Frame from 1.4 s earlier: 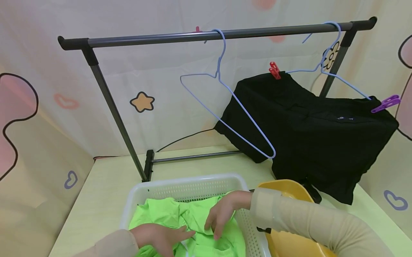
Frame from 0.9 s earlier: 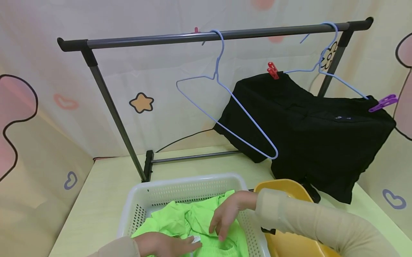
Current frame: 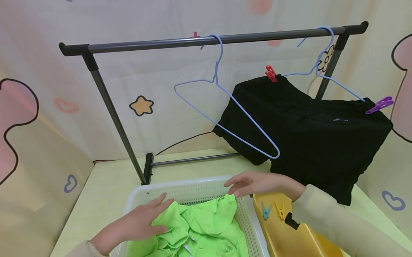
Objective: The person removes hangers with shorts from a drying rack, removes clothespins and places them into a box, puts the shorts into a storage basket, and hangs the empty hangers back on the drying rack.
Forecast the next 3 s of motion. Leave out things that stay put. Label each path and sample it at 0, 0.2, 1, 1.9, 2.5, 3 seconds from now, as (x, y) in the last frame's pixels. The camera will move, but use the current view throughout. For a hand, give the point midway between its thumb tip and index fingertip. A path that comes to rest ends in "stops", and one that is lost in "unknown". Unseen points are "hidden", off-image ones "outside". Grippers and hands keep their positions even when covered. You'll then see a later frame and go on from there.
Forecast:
left hand: (176, 207) (171, 203) (154, 196) (142, 201) (140, 204) unknown
right hand: (230, 186) (237, 178) (268, 144) (298, 104) (314, 91) unknown

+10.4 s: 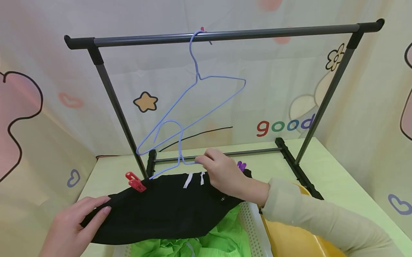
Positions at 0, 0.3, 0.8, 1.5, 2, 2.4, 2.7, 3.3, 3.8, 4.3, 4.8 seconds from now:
blue wire hanger: (181, 163) (179, 174) (176, 176) (175, 178) (176, 182) (176, 183) (176, 183) (179, 178) (182, 173) (182, 177) (179, 177)
purple clothespin: (241, 166) (238, 177) (235, 179) (231, 188) (230, 195) (230, 195) (229, 196) (233, 194) (236, 188) (238, 190) (241, 190)
red clothespin: (136, 182) (135, 193) (133, 195) (135, 196) (135, 196) (135, 196) (135, 196) (137, 190) (136, 184) (134, 190) (134, 190)
left hand: (121, 200) (119, 209) (123, 207) (125, 204) (124, 205) (124, 205) (124, 205) (125, 195) (121, 190) (118, 196) (122, 196)
right hand: (204, 160) (200, 171) (196, 174) (216, 170) (230, 183) (232, 187) (233, 188) (237, 187) (239, 182) (241, 184) (244, 184)

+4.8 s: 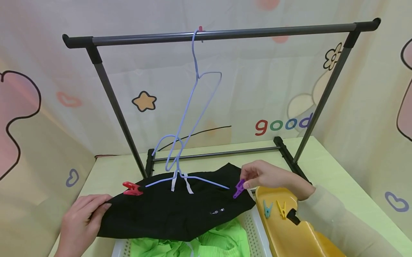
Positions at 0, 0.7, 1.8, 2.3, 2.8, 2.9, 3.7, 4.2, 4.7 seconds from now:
blue wire hanger: (178, 176) (178, 181) (182, 186) stops
purple clothespin: (239, 188) (242, 188) (269, 190) (274, 197) (275, 209) (275, 211) (276, 226) (278, 231) (277, 232)
red clothespin: (133, 189) (133, 191) (137, 195) (137, 196) (135, 195) (135, 196) (134, 199) stops
right hand: (243, 182) (247, 181) (270, 183) (275, 190) (276, 200) (276, 202) (276, 214) (273, 219) (273, 219)

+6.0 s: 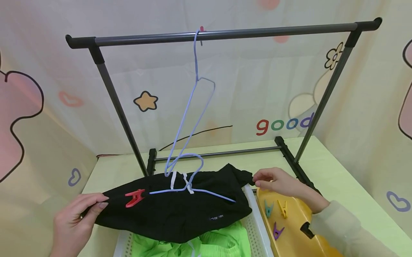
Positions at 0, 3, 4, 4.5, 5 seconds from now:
black shorts: (178, 206) (181, 218) (181, 225) stops
blue wire hanger: (188, 187) (179, 171) (192, 179) stops
red clothespin: (135, 198) (131, 183) (146, 191) (148, 191) (151, 189)
left hand: (118, 196) (122, 187) (133, 195) (135, 194) (138, 194)
right hand: (253, 180) (250, 178) (240, 172) (234, 165) (218, 168)

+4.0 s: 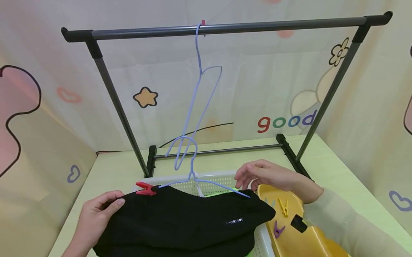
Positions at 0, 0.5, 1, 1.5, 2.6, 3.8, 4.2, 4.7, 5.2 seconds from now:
blue wire hanger: (192, 178) (193, 177) (194, 177) (194, 178) (195, 160) (195, 163) (196, 166) (196, 168) (195, 172)
red clothespin: (146, 189) (148, 189) (151, 187) (151, 187) (151, 187) (153, 187) stops
left hand: (132, 193) (135, 192) (137, 192) (138, 193) (139, 192) stops
right hand: (241, 171) (235, 164) (219, 167) (190, 172) (157, 178) (155, 182) (156, 182) (157, 180) (158, 179)

